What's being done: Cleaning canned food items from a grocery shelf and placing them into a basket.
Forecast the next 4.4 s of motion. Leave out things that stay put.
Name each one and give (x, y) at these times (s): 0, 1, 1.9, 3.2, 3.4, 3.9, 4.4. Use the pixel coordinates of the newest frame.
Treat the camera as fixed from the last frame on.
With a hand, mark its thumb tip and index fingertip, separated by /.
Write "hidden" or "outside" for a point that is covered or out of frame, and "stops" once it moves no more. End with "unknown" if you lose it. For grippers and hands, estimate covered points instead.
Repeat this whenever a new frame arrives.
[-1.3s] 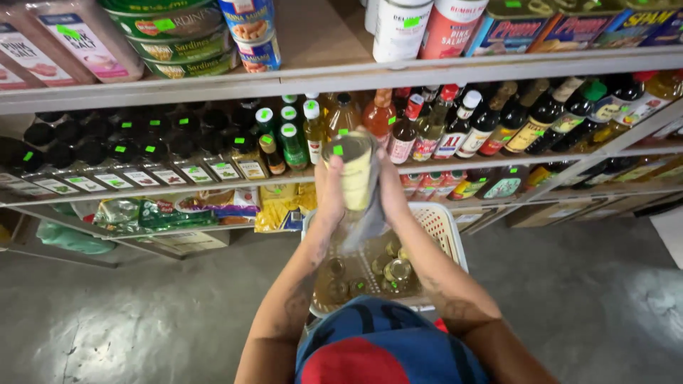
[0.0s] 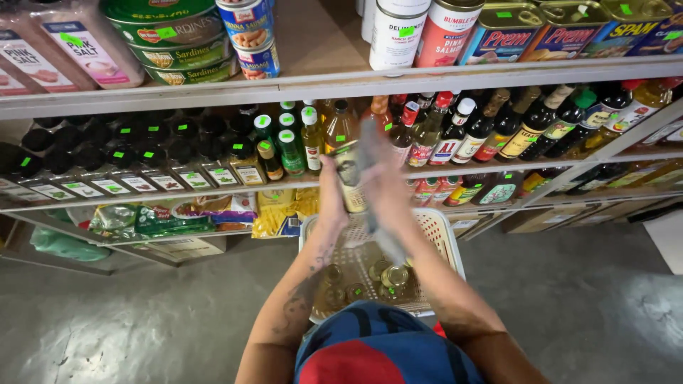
can with pale yellow label: (350, 177) (330, 182) hidden (322, 167) (340, 186) (349, 184) (346, 196)
grey cleaning cloth: (374, 187) (345, 162) (346, 150) (350, 159) (358, 207) (376, 215) (344, 174)
left hand: (319, 158)/(345, 156) (366, 196)/(336, 163) (315, 158)/(322, 146) (298, 157)/(306, 152) (309, 162)/(326, 157) (365, 184)/(331, 163) (341, 180)/(342, 182)
right hand: (360, 160)/(352, 169) (346, 187)/(347, 184) (335, 194)/(321, 180) (337, 213)/(343, 167) (369, 165)/(354, 137) (375, 156)/(371, 158) (350, 177)/(355, 154)

